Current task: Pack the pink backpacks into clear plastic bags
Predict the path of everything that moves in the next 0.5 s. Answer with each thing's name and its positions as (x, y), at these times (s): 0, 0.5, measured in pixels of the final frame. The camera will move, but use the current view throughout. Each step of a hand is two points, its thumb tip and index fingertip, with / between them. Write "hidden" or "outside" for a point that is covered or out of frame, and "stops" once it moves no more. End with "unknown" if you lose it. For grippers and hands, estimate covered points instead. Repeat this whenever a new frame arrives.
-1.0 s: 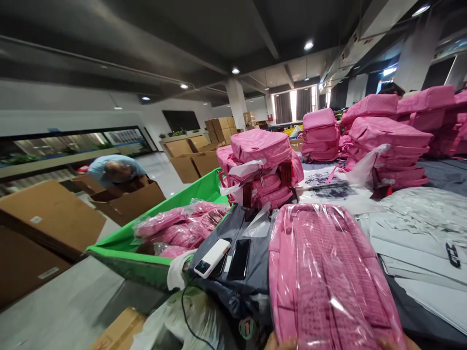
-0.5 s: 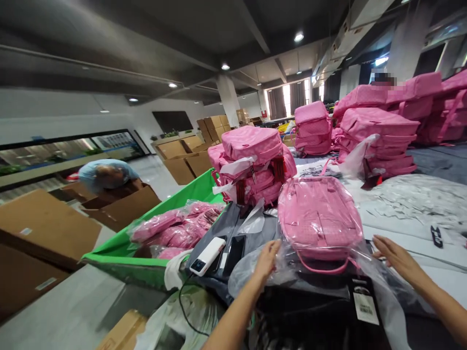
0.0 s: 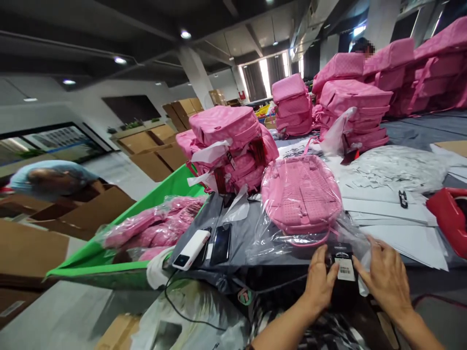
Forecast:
left hand: (335, 264)/(329, 247) (335, 251)/(334, 254)
right hand: (352, 250)/(363, 232) (368, 267)/(370, 267)

